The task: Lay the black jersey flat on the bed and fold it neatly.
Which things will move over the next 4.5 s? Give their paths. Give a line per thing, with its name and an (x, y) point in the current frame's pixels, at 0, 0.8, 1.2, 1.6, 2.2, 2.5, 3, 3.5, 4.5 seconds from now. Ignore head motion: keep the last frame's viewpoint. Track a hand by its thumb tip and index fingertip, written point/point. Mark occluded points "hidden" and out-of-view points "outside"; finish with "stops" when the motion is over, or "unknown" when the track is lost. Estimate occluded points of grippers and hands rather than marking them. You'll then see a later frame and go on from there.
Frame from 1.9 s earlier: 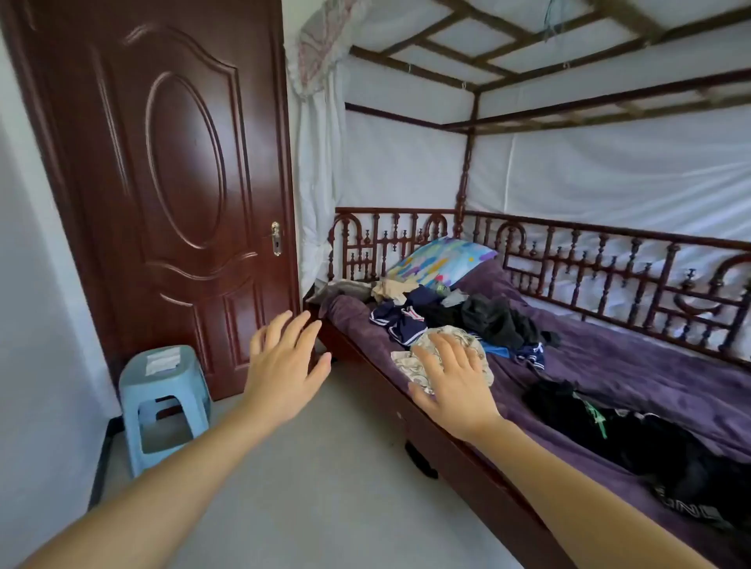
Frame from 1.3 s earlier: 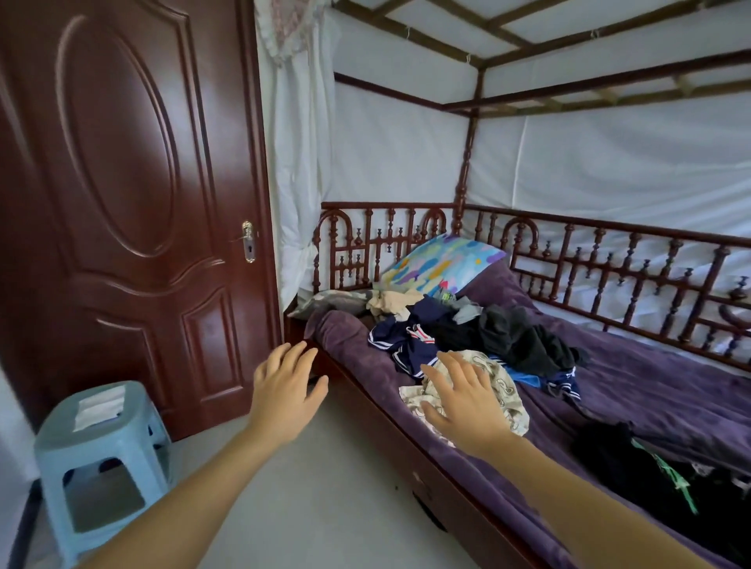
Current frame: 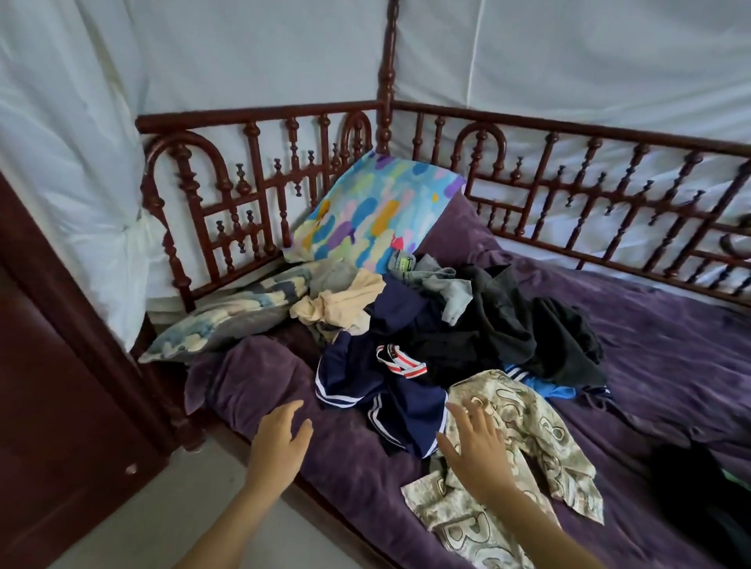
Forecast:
black number 23 jersey with white sleeves: (401, 363) (401, 363) (401, 363) (401, 365) (412, 334) (414, 308) (467, 278) (530, 261) outside
plain black garment: (448, 353) (448, 353) (448, 353) (448, 359) (511, 324) (496, 329) hidden hidden hidden
left hand: (306, 417)/(299, 398) (367, 376)/(362, 368) (396, 360)/(393, 338) (382, 360)/(392, 359) (389, 302)/(396, 296) (421, 257)/(429, 251) (529, 167)/(525, 174) (560, 164)/(559, 147) outside
right hand: (436, 429)/(444, 398) (429, 380)/(438, 362) (423, 357)/(424, 332) (427, 387)/(432, 369) (533, 312)/(544, 299) (508, 320)/(527, 288) (484, 251)/(504, 234) (721, 92)/(718, 100) unknown

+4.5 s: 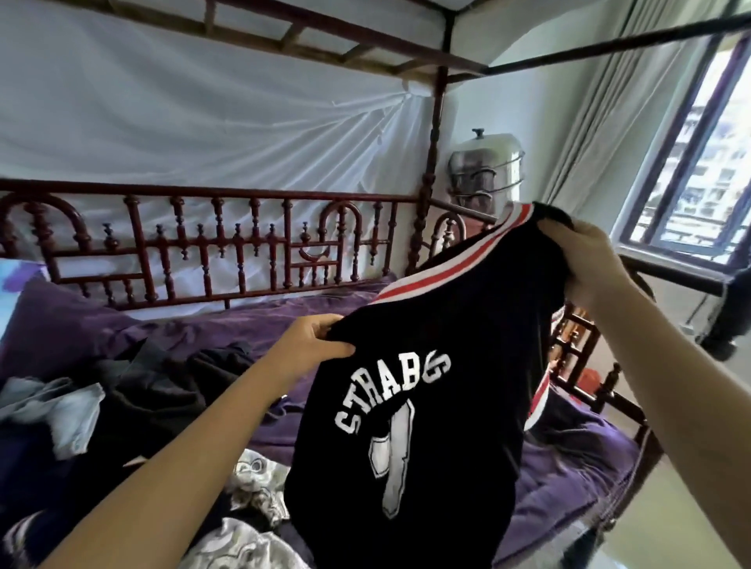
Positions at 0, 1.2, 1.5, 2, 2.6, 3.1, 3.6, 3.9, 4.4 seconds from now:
black number 23 jersey with white sleeves: (405, 434) (410, 473) (373, 460) (343, 423) (346, 473) (351, 473) (352, 468) (355, 476) (357, 484)
left hand: (349, 354)/(360, 332) (311, 393)/(301, 400) (285, 383)/(274, 389) (300, 372)/(281, 333) outside outside outside outside outside
right hand: (531, 223)/(524, 221) (475, 327)/(472, 325) (432, 349)/(429, 346) (375, 343)/(377, 316) (431, 520)/(439, 512) (450, 519)/(455, 515) (462, 524)/(461, 525) (500, 542)/(488, 534) (489, 542)/(491, 547)

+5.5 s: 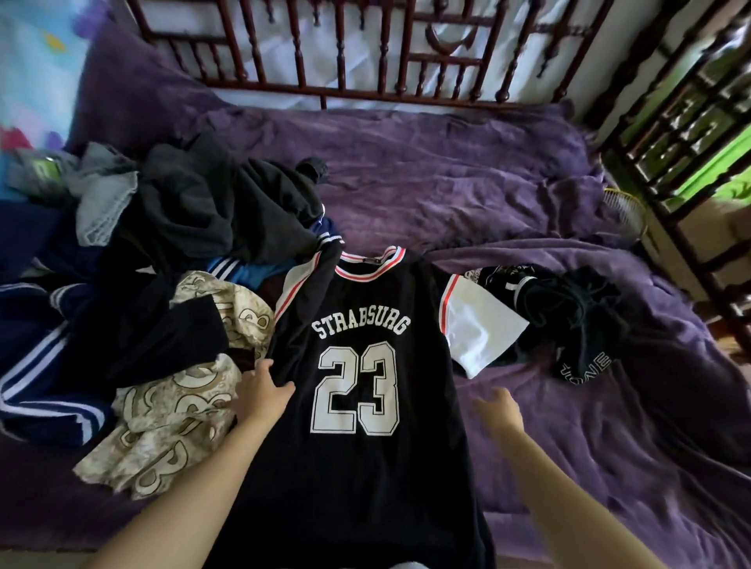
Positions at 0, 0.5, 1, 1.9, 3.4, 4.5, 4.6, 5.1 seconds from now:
black number 23 jersey with white sleeves: (356, 401) (357, 381) (359, 364) (356, 369) (346, 370) (354, 376) (350, 368) (353, 390)
left hand: (290, 382)/(268, 364) (287, 327)/(277, 330) (298, 293)/(288, 311) (307, 301)/(291, 313) (211, 279)/(207, 282) (283, 338)/(288, 323) (294, 335)/(299, 326) (302, 336)/(293, 320)
right hand: (474, 401)/(483, 398) (424, 330)/(435, 318) (356, 303)/(360, 280) (349, 316)/(358, 302) (345, 315)/(352, 305) (382, 308)/(390, 293) (337, 303)/(348, 279) (339, 326)/(358, 318)

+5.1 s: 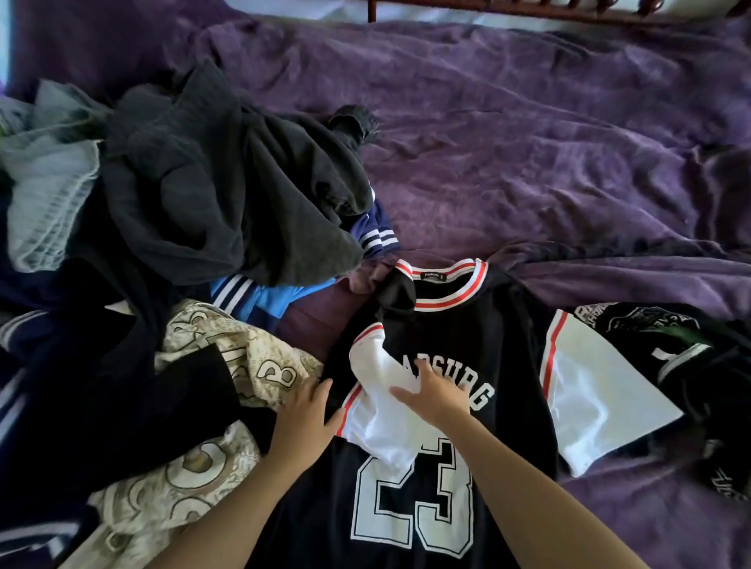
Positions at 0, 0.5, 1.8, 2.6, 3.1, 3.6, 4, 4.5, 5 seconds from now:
black number 23 jersey with white sleeves: (411, 493) (411, 490) (399, 481) (410, 499) (404, 481) (401, 437) (402, 446) (407, 493) (401, 508)
left hand: (341, 402)/(328, 369) (321, 394)/(324, 363) (273, 409)/(257, 403) (320, 416)/(307, 394) (309, 373)/(295, 352) (356, 296)/(337, 273) (327, 273)/(324, 270) (263, 377)/(280, 351) (258, 467)/(273, 460)
right hand: (392, 386)/(416, 364) (391, 310)/(398, 333) (573, 423)/(588, 450) (467, 402)/(458, 370) (496, 364)/(508, 344) (490, 297)/(511, 267) (523, 292)/(512, 276) (569, 426)/(556, 407) (557, 551)/(536, 510)

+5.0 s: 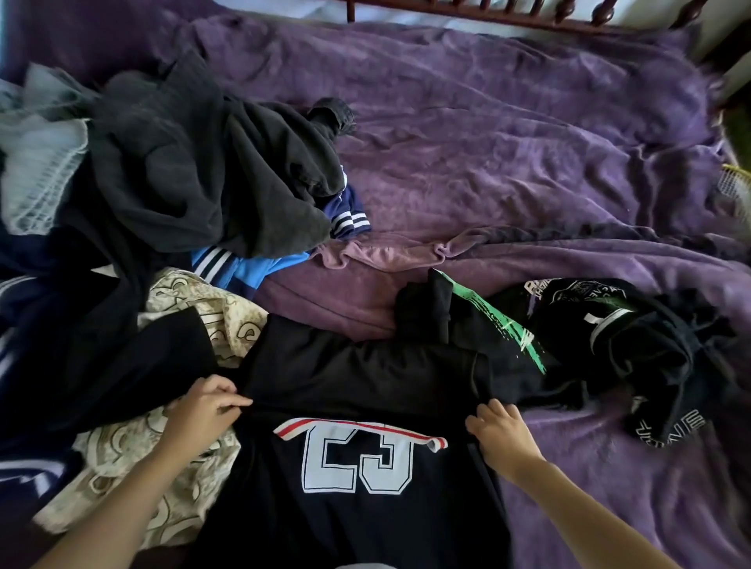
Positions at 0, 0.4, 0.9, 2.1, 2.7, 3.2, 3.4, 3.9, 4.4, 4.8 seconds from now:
black number 23 jersey with white sleeves: (361, 452) (361, 452) (365, 441) (362, 503) (360, 516) (370, 515) (372, 493) (376, 516) (372, 516) (380, 513)
left hand: (232, 417)/(246, 411) (278, 324)/(262, 324) (230, 316)/(233, 309) (201, 527)/(245, 462) (260, 433)/(287, 383) (274, 391)/(273, 375) (270, 375)/(266, 354) (211, 545)/(252, 493) outside/(237, 555) (321, 560)/(327, 503)
right hand: (497, 487)/(480, 453) (473, 349)/(484, 352) (522, 346)/(524, 337) (535, 554)/(518, 502) (478, 453)/(471, 399) (512, 419)/(520, 406) (523, 404)/(532, 390) outside/(518, 559) (501, 550)/(533, 528) (528, 549)/(531, 540)

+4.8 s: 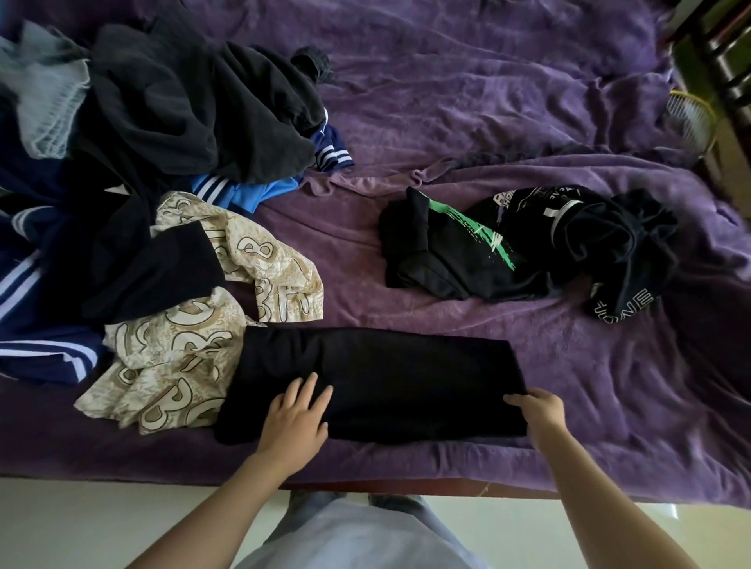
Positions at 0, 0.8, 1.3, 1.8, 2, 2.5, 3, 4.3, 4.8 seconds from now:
black number 23 jersey with white sleeves: (375, 385) (376, 378) (373, 378) (370, 379) (370, 379) (372, 369) (469, 339) outside outside
left hand: (327, 417)/(329, 378) (318, 358)/(332, 367) (344, 438)/(359, 405) (347, 432)/(359, 379) (349, 435)/(358, 376) (325, 452)/(340, 393) (404, 363)/(426, 313) outside outside
right hand: (504, 405)/(507, 400) (331, 404)/(333, 374) (401, 436)/(392, 390) (406, 414)/(392, 377) (409, 421)/(390, 380) (434, 438)/(413, 405) (540, 364)/(525, 337) outside outside

